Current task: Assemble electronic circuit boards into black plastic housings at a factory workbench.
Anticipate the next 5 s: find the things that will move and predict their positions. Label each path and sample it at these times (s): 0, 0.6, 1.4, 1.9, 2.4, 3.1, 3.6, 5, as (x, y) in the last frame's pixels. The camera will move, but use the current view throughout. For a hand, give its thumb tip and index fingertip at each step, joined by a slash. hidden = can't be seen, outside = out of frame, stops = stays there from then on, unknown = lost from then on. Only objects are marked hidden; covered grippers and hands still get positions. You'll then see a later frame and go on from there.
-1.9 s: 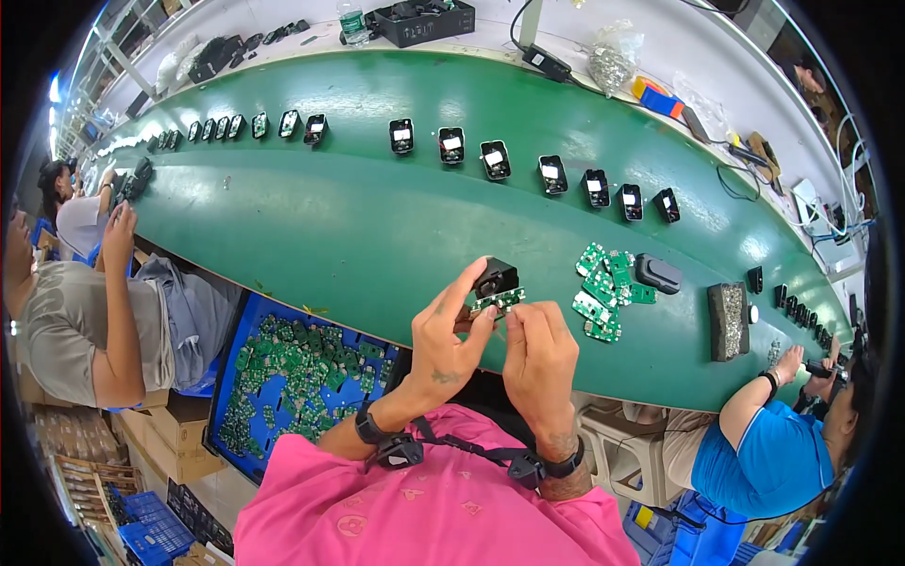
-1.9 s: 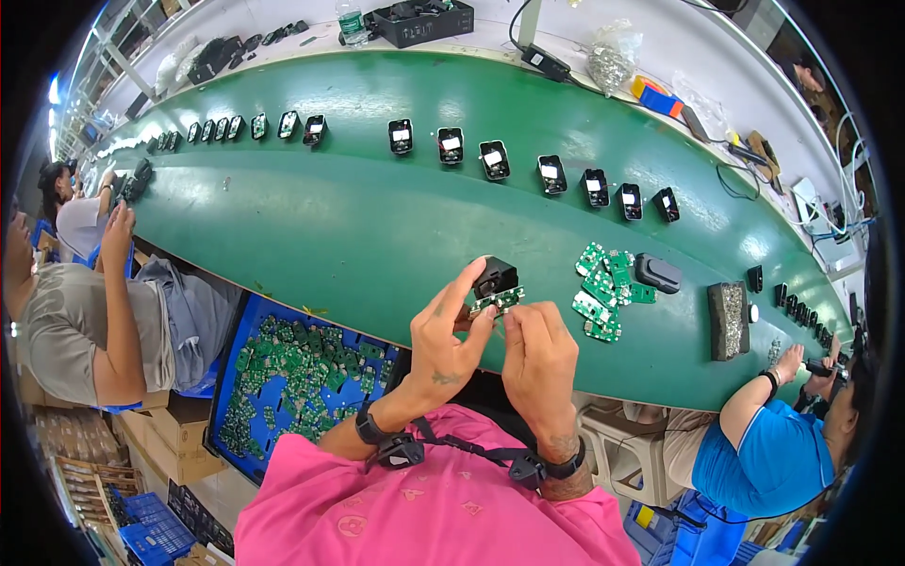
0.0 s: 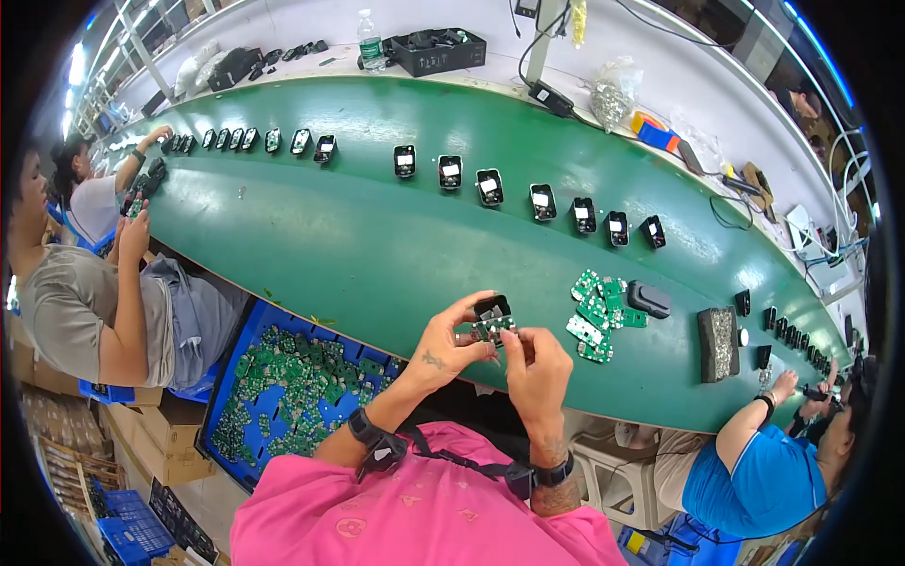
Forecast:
black plastic housing: (491, 311) (504, 335) (503, 335) (503, 332) (497, 330) (395, 220) (343, 143) (343, 143)
green circuit board: (488, 330) (497, 347) (501, 339) (500, 336) (496, 335) (397, 220) (343, 141) (343, 141)
green circuit board: (584, 331) (584, 331) (584, 331) (584, 331) (584, 331) (584, 331) (584, 331) (504, 361)
left hand: (494, 344)/(491, 290) (490, 351)/(510, 310) (491, 335)/(500, 307) (487, 333)/(500, 307) (487, 331)/(501, 309) (389, 222)/(394, 208) (336, 144)/(335, 133) (498, 369)/(505, 346)
right hand: (507, 334)/(516, 333) (508, 342)/(516, 353) (508, 335)/(521, 348) (505, 334)/(518, 339) (508, 325)/(513, 319) (430, 290)/(447, 275) (418, 306)/(428, 296) (514, 368)/(524, 348)

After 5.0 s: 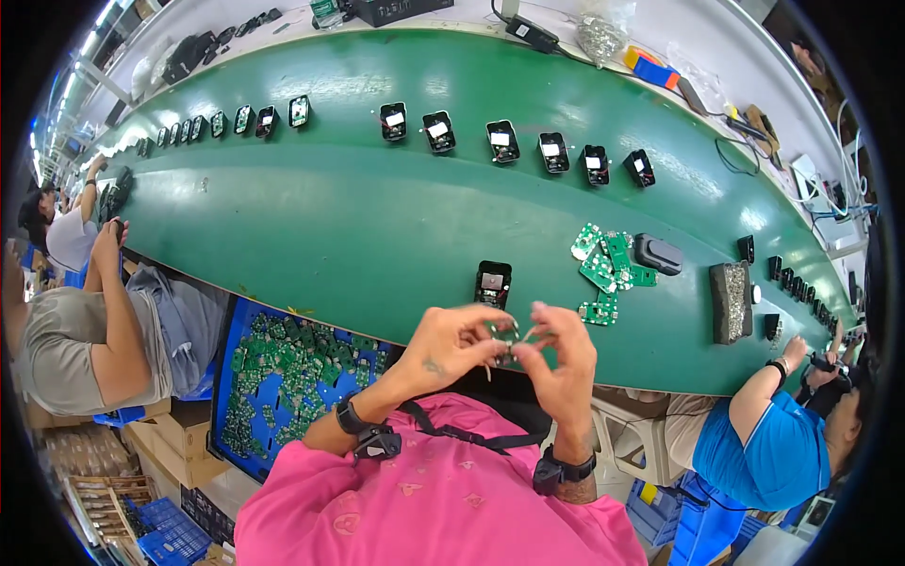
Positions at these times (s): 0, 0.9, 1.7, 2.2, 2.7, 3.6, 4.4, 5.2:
black plastic housing: (492, 284) (492, 284) (502, 283) (507, 278) (513, 275) (531, 290) (526, 301) (531, 304)
green circuit board: (506, 340) (504, 292) (490, 291) (505, 293) (512, 297) (520, 307) (523, 331) (529, 305)
left hand: (500, 350)/(506, 322) (471, 296)/(465, 287) (494, 300)/(498, 262) (498, 305)/(498, 254) (503, 309)/(510, 256) (523, 329)/(530, 266) (508, 330)/(527, 272) (513, 314)/(523, 277)
right hand: (518, 347)/(528, 324) (522, 294)/(520, 311) (505, 287)/(511, 282) (513, 311)/(512, 309) (525, 315)/(526, 313) (541, 312)/(546, 313) (534, 317)/(541, 332) (538, 307)/(545, 272)

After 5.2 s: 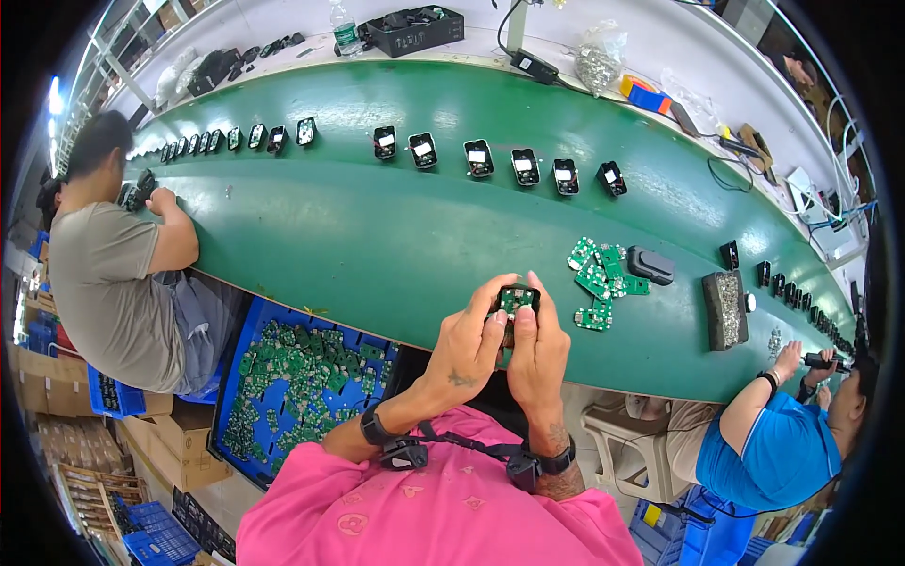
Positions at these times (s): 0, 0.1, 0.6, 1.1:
black plastic housing: (518, 307) (518, 310) (400, 218) (351, 136)
green circuit board: (516, 308) (516, 312) (400, 218) (351, 133)
left hand: (498, 313)/(508, 279) (498, 315)/(508, 279) (387, 218)/(392, 198) (325, 129)/(320, 124)
right hand: (522, 307)/(530, 277) (523, 307)/(534, 271) (460, 287)/(476, 265) (449, 302)/(460, 286)

